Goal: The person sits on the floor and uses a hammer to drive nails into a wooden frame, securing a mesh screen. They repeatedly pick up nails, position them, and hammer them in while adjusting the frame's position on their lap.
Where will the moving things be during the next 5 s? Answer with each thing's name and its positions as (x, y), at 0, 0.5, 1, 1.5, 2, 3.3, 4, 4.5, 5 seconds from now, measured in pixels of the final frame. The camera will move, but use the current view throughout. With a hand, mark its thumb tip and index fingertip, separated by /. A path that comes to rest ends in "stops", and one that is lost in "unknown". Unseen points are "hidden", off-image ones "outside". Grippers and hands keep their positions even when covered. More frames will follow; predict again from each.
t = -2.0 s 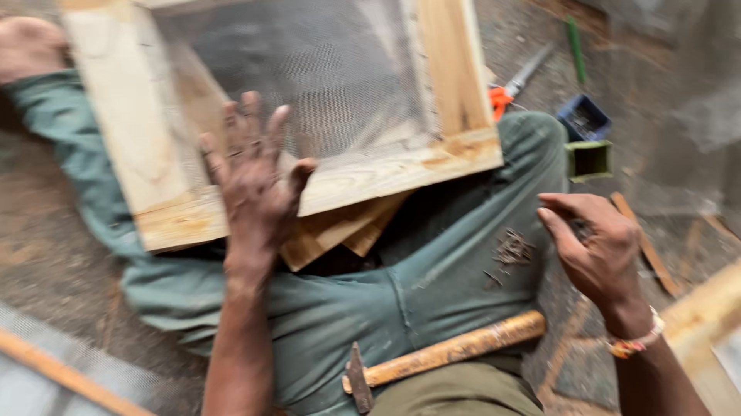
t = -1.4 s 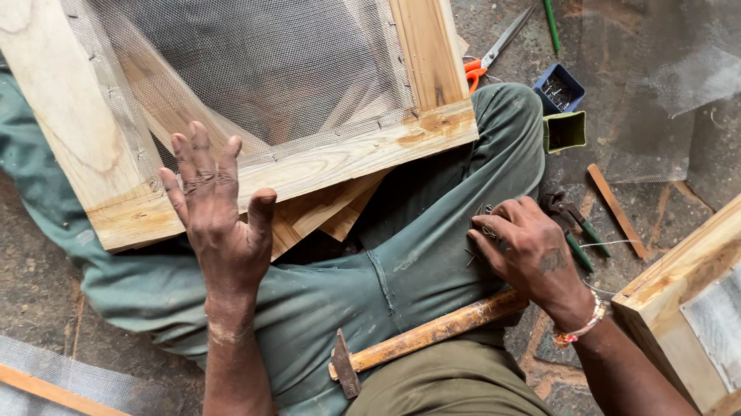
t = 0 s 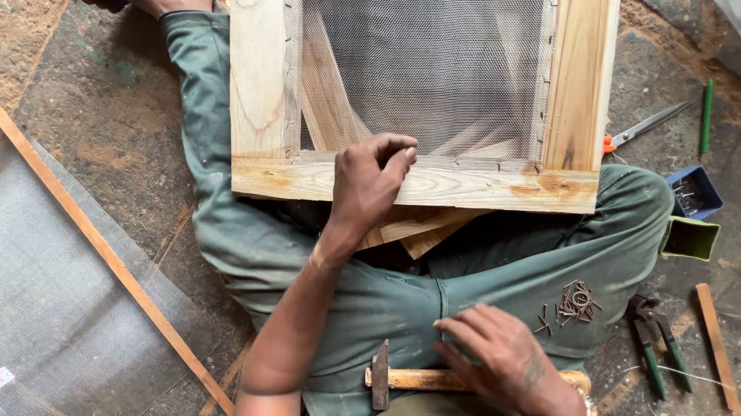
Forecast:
wooden-handled hammer: (452, 380) (452, 380) (452, 380) (452, 380) (459, 373) (484, 117) (482, 113) (496, 95) (507, 137)
left hand: (410, 153)/(413, 145) (424, 147)/(413, 149) (421, 150)/(411, 156) (424, 148)/(413, 152) (417, 146)/(414, 141) (407, 147)/(403, 151) (412, 146)/(402, 152) (415, 142)/(407, 130) (419, 145)/(416, 141)
right hand: (444, 347)/(442, 323) (433, 364)/(433, 337) unknown

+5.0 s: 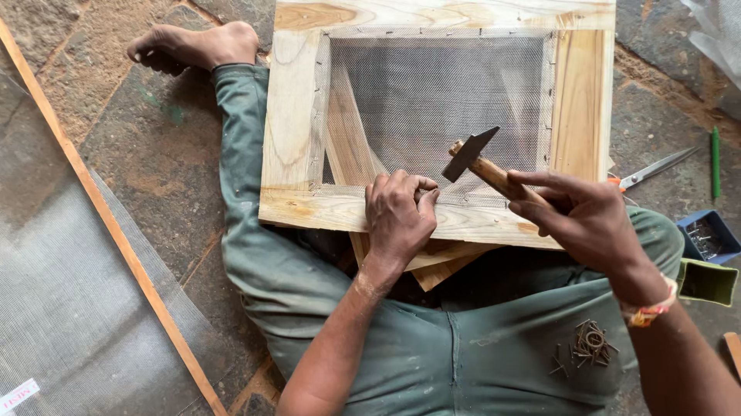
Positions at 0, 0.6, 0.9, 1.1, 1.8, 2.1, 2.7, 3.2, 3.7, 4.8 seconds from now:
wooden-handled hammer: (515, 191) (507, 214) (506, 207) (503, 220) (511, 199) (510, 198) (505, 194) (505, 208) (494, 247) (495, 278)
wooden frame with mesh screen: (435, 116) (435, 116) (435, 116) (435, 116) (435, 116) (435, 116) (435, 116) (435, 116) (435, 116) (418, 102)
left hand: (434, 191)/(431, 188) (433, 195)/(428, 193) (435, 196)/(428, 194) (430, 197)/(427, 194) (390, 173)/(388, 167) (389, 172)/(387, 166) (388, 167)/(386, 161) (385, 164)/(384, 159) (314, 150)/(296, 143) (309, 206)/(285, 189)
right hand: (519, 206)/(516, 174) (499, 230)/(500, 206) (496, 228)/(499, 208) (498, 231)/(500, 206) (505, 219)/(504, 195) (505, 220)/(503, 196) (507, 208)/(502, 191) (505, 213)/(494, 199) (486, 267)/(491, 237) (467, 293)/(483, 287)

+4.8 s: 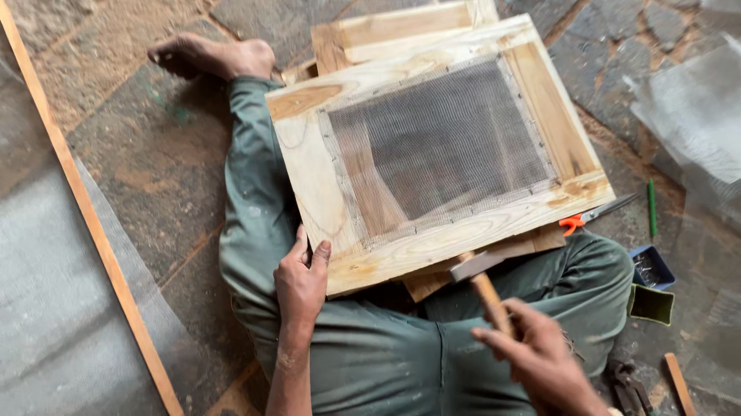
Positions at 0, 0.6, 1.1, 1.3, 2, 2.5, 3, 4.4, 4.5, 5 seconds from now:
wooden-handled hammer: (498, 314) (488, 361) (483, 346) stops
wooden frame with mesh screen: (438, 153) (460, 156) (460, 156) (460, 156) (460, 156) (437, 164) (431, 162) (444, 158) (445, 157) (440, 152)
left hand: (329, 238)/(305, 221) (311, 239)/(280, 218) (325, 220)/(299, 205) (326, 219)/(303, 206) (305, 194)/(276, 182) (319, 209)/(317, 209) (317, 208)/(323, 208) (325, 199)/(325, 200) stops
right hand: (476, 327)/(489, 322) (476, 362)/(488, 345) (588, 374)/(582, 335) (568, 377)/(569, 349) (557, 354)/(584, 319) (573, 182)/(614, 161) (393, 200)/(411, 142) (408, 188)/(436, 133) (406, 192)/(431, 136) (430, 214)/(458, 143)

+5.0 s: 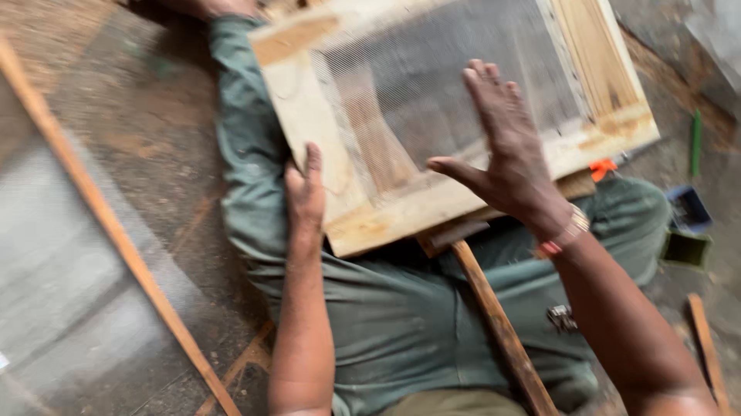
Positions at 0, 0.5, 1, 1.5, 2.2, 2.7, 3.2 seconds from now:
wooden frame with mesh screen: (449, 90) (449, 118) (449, 117) (449, 122) (491, 103) stops
small metal nail: hidden hidden hidden (553, 317) (555, 313) (474, 285) (433, 253)
left hand: (310, 149)/(314, 149) (303, 142)/(308, 138) (303, 140)/(306, 136) (302, 141)/(306, 134) (327, 175)/(314, 159) (472, 292)/(474, 271) (424, 254)/(428, 241)
right hand: (436, 168)/(473, 78) (580, 314)/(583, 304) (547, 324)/(557, 319) (558, 332)/(563, 321) (566, 321)/(562, 313) (481, 293)/(482, 287) (466, 286)/(476, 277)

